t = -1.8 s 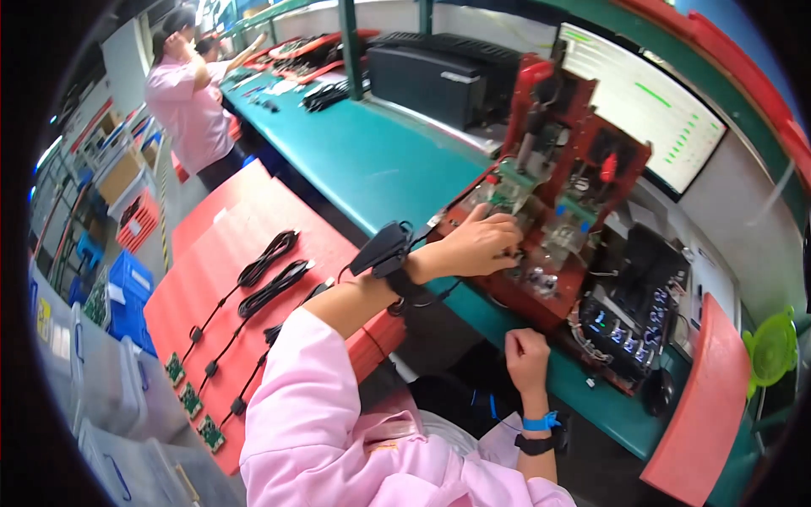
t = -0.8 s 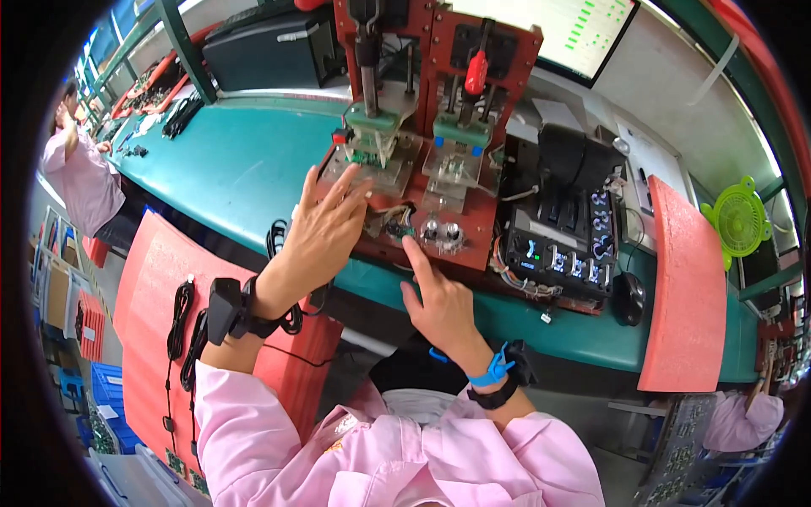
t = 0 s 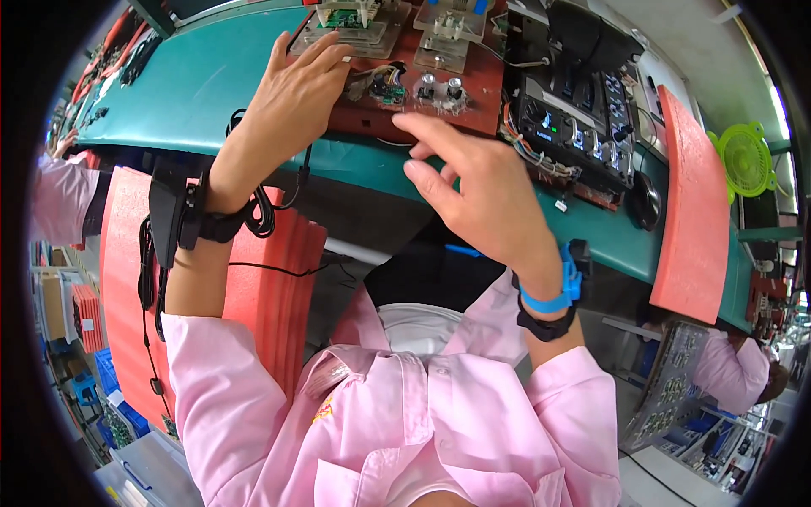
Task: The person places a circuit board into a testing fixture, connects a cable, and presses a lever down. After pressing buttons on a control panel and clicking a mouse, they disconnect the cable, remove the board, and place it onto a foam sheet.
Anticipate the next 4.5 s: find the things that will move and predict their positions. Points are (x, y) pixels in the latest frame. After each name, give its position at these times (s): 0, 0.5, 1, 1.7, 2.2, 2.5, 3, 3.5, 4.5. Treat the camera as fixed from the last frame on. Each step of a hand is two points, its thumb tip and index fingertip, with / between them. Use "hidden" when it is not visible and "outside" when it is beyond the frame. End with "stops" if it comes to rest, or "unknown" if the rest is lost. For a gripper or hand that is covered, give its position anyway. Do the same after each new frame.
left hand: (317, 84)/(344, 61) (325, 76)/(338, 70) (338, 90)/(354, 68) (352, 125)/(342, 74) (397, 147)/(401, 85) (389, 143)/(386, 80) (399, 141)/(403, 71) (374, 111)/(377, 88) (367, 97)/(367, 89)
right hand: (415, 168)/(405, 107) (751, 250)/(747, 130) (441, 219)/(437, 198) (391, 175)/(396, 114) (409, 196)/(404, 167) (412, 202)/(406, 192) (413, 200)/(407, 190) (409, 201)/(406, 191) (408, 204)/(405, 193)

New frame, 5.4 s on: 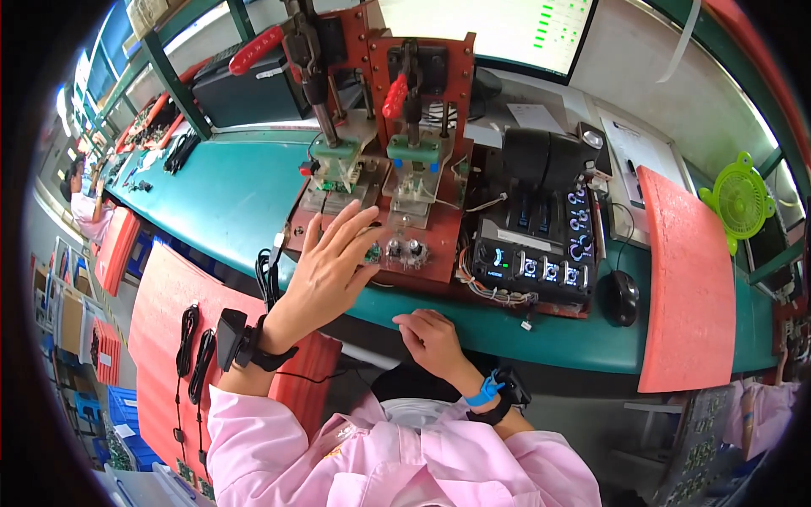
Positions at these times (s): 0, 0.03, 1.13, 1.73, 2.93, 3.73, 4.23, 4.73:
left hand: (371, 270)/(377, 242) (375, 270)/(381, 241) (414, 303)/(421, 242) (400, 301)/(413, 244) (440, 317)/(417, 323) stops
right hand: (403, 330)/(398, 324) (404, 329)/(399, 323) (397, 340)/(393, 331) (392, 346)/(390, 335) (496, 263)/(509, 261) (500, 269)/(504, 263) (533, 287)/(538, 279) (555, 291)/(558, 287)

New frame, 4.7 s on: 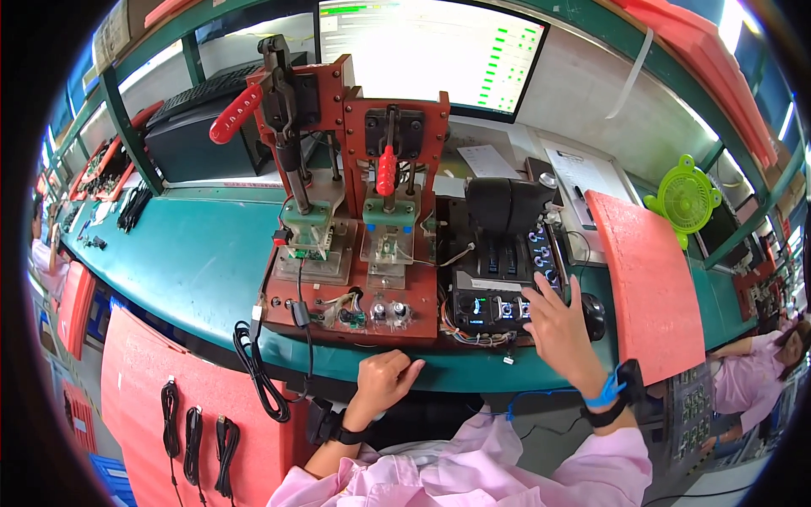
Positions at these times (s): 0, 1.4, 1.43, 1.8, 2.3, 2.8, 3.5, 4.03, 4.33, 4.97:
black throttle handle: (506, 204) (506, 204) (506, 204) (506, 204) (506, 204) (506, 204) (506, 204) (506, 204) (500, 198) (490, 197)
right hand: (530, 318)/(532, 314) (558, 277)/(559, 270) (558, 278)/(560, 270) (564, 261)/(575, 263) (558, 272)/(558, 264) (545, 254)/(546, 251) (537, 228)/(535, 219) (646, 250)/(652, 255) (453, 170)/(475, 167) (442, 167)/(466, 174)

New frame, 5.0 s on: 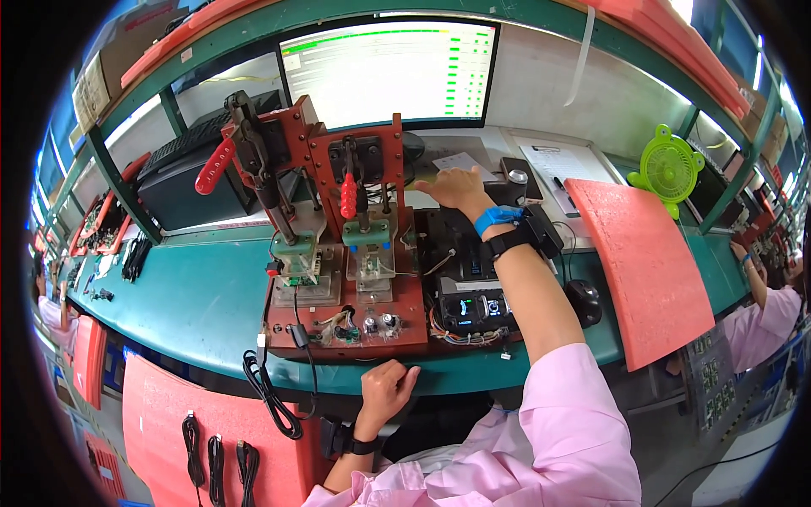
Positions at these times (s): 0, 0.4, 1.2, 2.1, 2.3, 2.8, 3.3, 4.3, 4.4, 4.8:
black throttle handle: (466, 203) (488, 227) (476, 204) (478, 202) (484, 200) (481, 202) stops
right hand: (415, 182)/(441, 185) (420, 226)/(440, 190) (445, 191)/(467, 163) (415, 185)/(436, 189) (420, 179)/(438, 186) (424, 181)/(436, 187) (425, 184)/(436, 189) (578, 301)/(592, 279) (575, 301)/(587, 280) (577, 304)/(582, 287)

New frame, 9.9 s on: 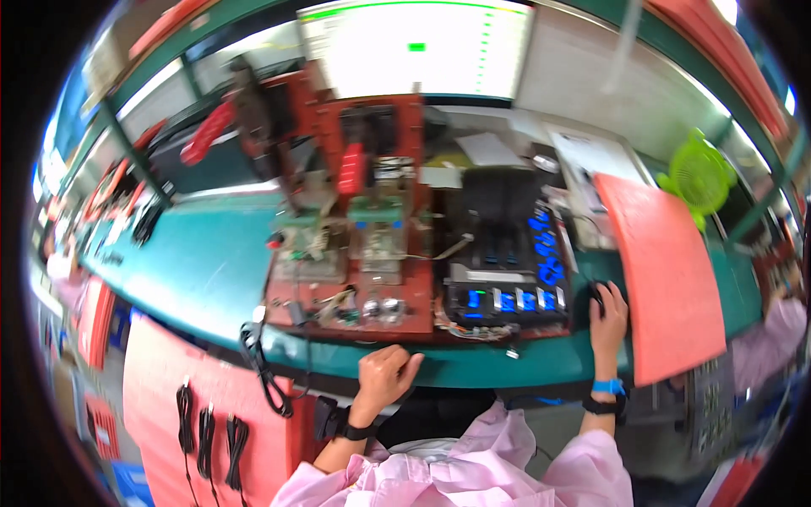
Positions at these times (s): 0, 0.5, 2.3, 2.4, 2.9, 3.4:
coiled black USB cable with green circuit board: (265, 370) (265, 370) (392, 408) (397, 396) (371, 418) (358, 423)
toggle clamp lever with red handle: (209, 132) (209, 132) (245, 34) (256, 35) hidden hidden
left hand: (425, 356)/(405, 367) (370, 360)/(348, 378) (272, 25)/(262, 28) (272, 34)/(261, 37) (315, 249)/(320, 210) (315, 245)/(323, 217)
right hand: (597, 302)/(602, 286) (620, 301)/(623, 292) (393, 386)/(378, 378) (398, 377)/(385, 368) (378, 376)/(358, 351) (369, 376)/(348, 353)

